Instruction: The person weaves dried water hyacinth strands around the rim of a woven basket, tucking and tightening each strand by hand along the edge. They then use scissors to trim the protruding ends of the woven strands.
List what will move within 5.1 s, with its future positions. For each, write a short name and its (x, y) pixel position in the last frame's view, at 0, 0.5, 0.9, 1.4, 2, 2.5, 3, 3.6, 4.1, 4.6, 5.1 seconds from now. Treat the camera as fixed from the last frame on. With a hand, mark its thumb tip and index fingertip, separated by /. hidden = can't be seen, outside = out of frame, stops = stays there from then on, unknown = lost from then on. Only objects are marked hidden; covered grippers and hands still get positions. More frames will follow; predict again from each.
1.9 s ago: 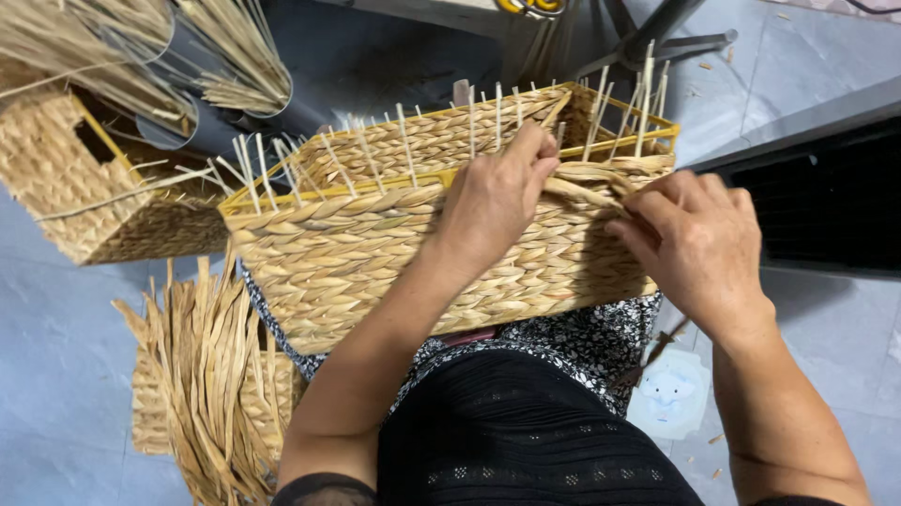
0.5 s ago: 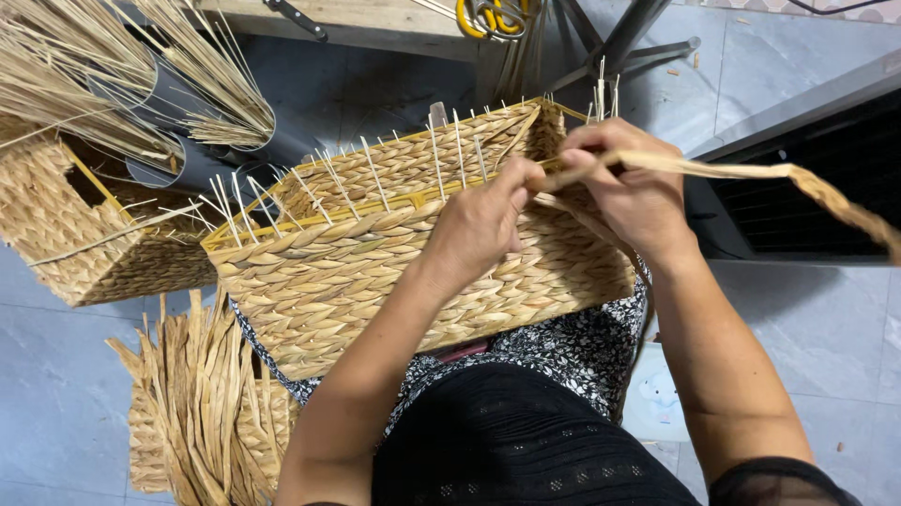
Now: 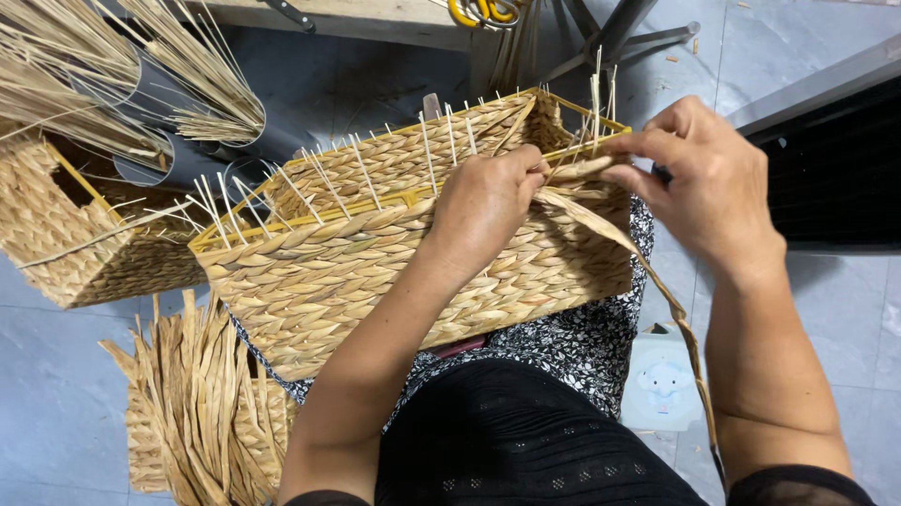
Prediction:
long dried water hyacinth strand: (598, 166) (770, 189) (765, 190) (725, 162) (737, 170) (601, 188) (607, 197) (613, 203) (604, 187) (840, 157) (664, 117)
dried water hyacinth strand: (662, 288) (643, 276) (639, 280) (594, 192) (750, 140) (755, 133) (760, 241) (759, 204) (615, 161) (821, 212) (744, 224)
left hand: (548, 175)/(545, 171) (547, 164)/(556, 158) (536, 188)/(531, 151) (564, 189)/(565, 173) (560, 170)/(553, 161) (572, 159)/(564, 159) (580, 163)/(584, 152) (584, 184)/(566, 147) (571, 159)/(578, 151) (591, 164)/(577, 159) (570, 157)/(571, 152)
right hand: (612, 175)/(617, 142) (618, 173)/(647, 159) (610, 167)/(639, 162) (597, 196)/(596, 180) (599, 160)/(587, 150) (597, 194)/(595, 180) (598, 169)/(607, 161) (628, 169)/(623, 167) (632, 205)/(645, 199) (659, 158)/(663, 156) (604, 144)/(594, 144)

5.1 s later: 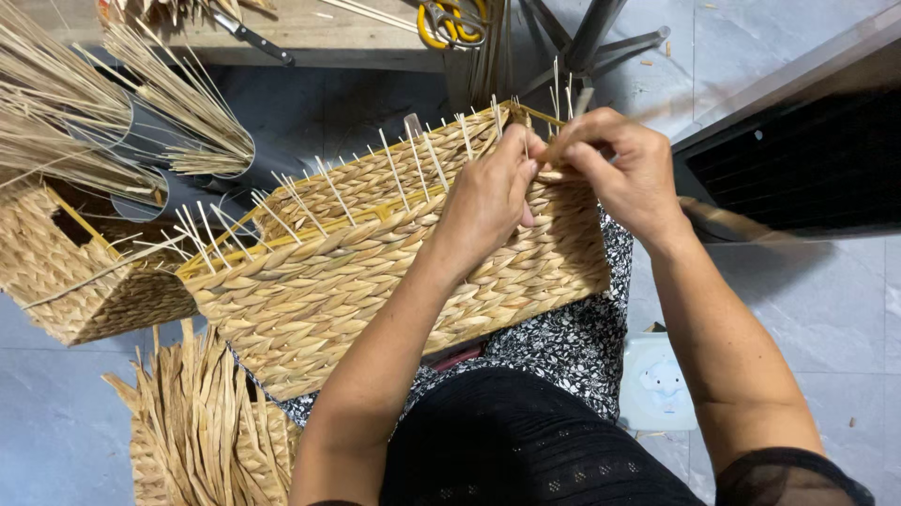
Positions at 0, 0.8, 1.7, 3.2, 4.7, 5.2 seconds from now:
long dried water hyacinth strand: (619, 119) (732, 156) hidden (672, 175) (627, 117) (685, 146)
dried water hyacinth strand: (711, 215) (646, 243) (740, 121) (647, 138) (630, 206) (630, 206)
left hand: (536, 164)/(537, 159) (556, 158)/(560, 139) (588, 168)/(577, 153) (568, 198)/(574, 179) (530, 181)/(505, 126) (512, 154)/(508, 82)
right hand: (567, 149)/(558, 150) (592, 158)/(613, 147) (654, 158)/(658, 143) (609, 149)/(598, 142) (661, 90)/(606, 104) (642, 132)/(620, 143)

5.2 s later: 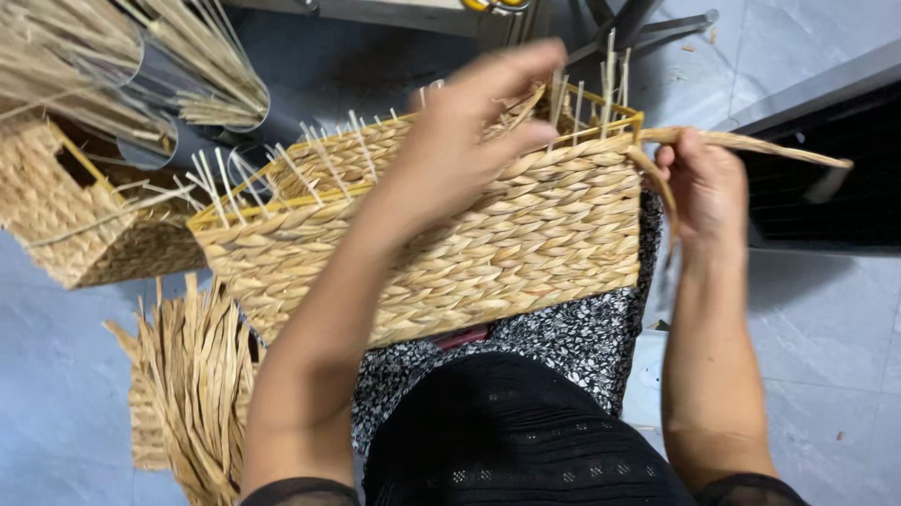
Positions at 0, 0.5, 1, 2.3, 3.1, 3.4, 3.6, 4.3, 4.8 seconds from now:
woven basket with yellow wire rim: (425, 218) (429, 234) (416, 230) (393, 236) (397, 238) (401, 233) (388, 233) (420, 223) (420, 228)
long dried water hyacinth strand: (739, 142) hidden hidden hidden hidden hidden (654, 120) (803, 118) (744, 100)
dried water hyacinth strand: (664, 190) (664, 190) (664, 190) (664, 190) (664, 190) (664, 190) (664, 190) (667, 166) (668, 149)
left hand: (561, 132)/(567, 51) (264, 207)/(245, 193) (352, 228)/(357, 211) (237, 211)/(230, 206) (271, 235)/(268, 213) (299, 251)/(294, 223) (432, 265)/(454, 242) (613, 131)/(617, 120) (636, 107)/(632, 77)
right hand: (690, 122)/(664, 132) (570, 140)/(571, 119) (518, 118)/(519, 118) (434, 166)/(419, 158) (407, 145)/(398, 137) (619, 146)/(609, 151) (711, 149)/(698, 150) (667, 125)/(663, 112) (673, 163)/(665, 158)

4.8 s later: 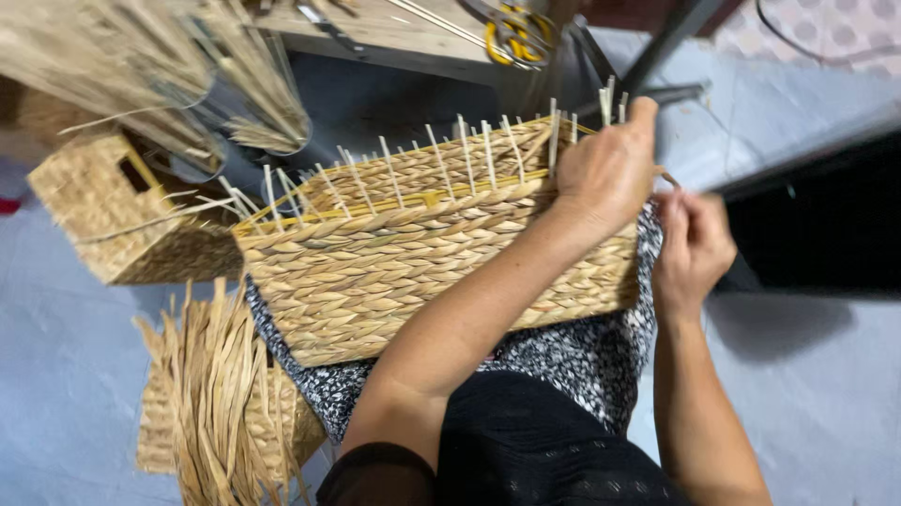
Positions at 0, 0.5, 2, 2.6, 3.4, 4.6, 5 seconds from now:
woven basket with yellow wire rim: (443, 242) (506, 214) (393, 339) (406, 336) (407, 331) stops
long dried water hyacinth strand: (729, 131) (616, 74) (499, 453) (452, 365) (403, 369) hidden (382, 389)
dried water hyacinth strand: (669, 180) (594, 171) (369, 486) (369, 501) (367, 500) (462, 435) (381, 388)
left hand: (640, 145)/(637, 119) (552, 116)/(529, 104) (313, 388)/(296, 392) (314, 395)/(305, 385) (318, 386)/(325, 371) (344, 383)/(326, 377) (362, 368)/(350, 360)
right hand: (673, 193)/(666, 188) (705, 146)/(683, 115) (540, 385)/(541, 378) (365, 367)/(360, 357) (443, 355)/(452, 345) (397, 367)/(376, 356) (427, 371)/(402, 335)

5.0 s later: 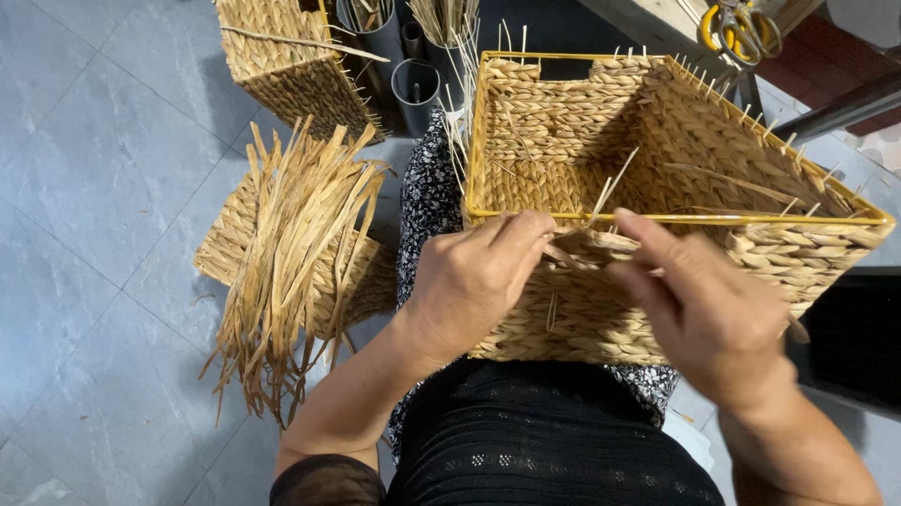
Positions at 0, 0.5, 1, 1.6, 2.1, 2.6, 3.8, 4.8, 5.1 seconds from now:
long dried water hyacinth strand: (570, 260) (601, 276) (601, 275) (737, 203) (723, 205) (635, 243) (651, 250) (621, 270) (689, 247)
dried water hyacinth strand: (619, 243) (602, 242) (602, 249) (615, 266) (618, 281) (655, 317) (639, 275) (634, 284) (632, 287)
left hand: (557, 232)/(549, 221) (553, 237)/(560, 222) (563, 247)/(555, 226) (581, 238)/(572, 226) (565, 236)/(562, 224) (591, 249)/(612, 229) (590, 228)/(584, 211) (590, 277)/(597, 267) (581, 276)/(598, 263)
right hand: (613, 265)/(624, 215) (633, 251)/(659, 246) (620, 307)/(646, 281) (638, 279)/(649, 267) (586, 260)/(584, 251) (630, 245)/(664, 236) (694, 314)/(698, 284) (635, 260)/(610, 241) (632, 220)/(592, 214)

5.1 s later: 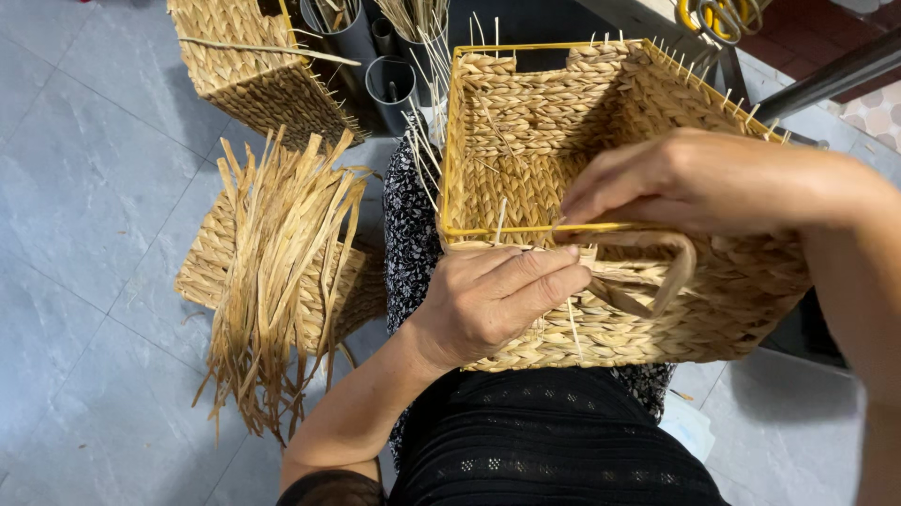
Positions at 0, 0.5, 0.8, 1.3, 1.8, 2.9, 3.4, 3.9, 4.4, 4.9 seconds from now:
woven basket with yellow wire rim: (617, 208) (617, 206) (618, 207) (619, 206) (616, 205) (623, 219) (630, 222) (625, 221) (612, 213) (619, 216)
long dried water hyacinth strand: (676, 250) (608, 184) (576, 170) (639, 213) (637, 231) (660, 229) (410, 250) (441, 318) (565, 388) (678, 372)
dried water hyacinth strand: (619, 298) (643, 289) (651, 299) (687, 318) (691, 316) (684, 321) (585, 259) (848, 296) (656, 184) (528, 110)
left hand: (568, 288)/(584, 275) (574, 287)/(567, 270) (569, 277)/(562, 267) (554, 245)/(557, 238) (589, 290)/(595, 256) (569, 234)/(583, 219) (480, 240)/(510, 238) (493, 274)/(522, 273) (600, 367)/(616, 354) (546, 275)/(568, 236)
right hand: (616, 225)/(575, 221) (660, 106)/(675, 111) (594, 227)/(552, 216) (682, 216)/(640, 198) (700, 218)/(667, 221) (737, 284)/(730, 272) (605, 281)/(626, 264) (629, 227)/(636, 187) (599, 222)/(587, 205) (589, 191)/(556, 173)

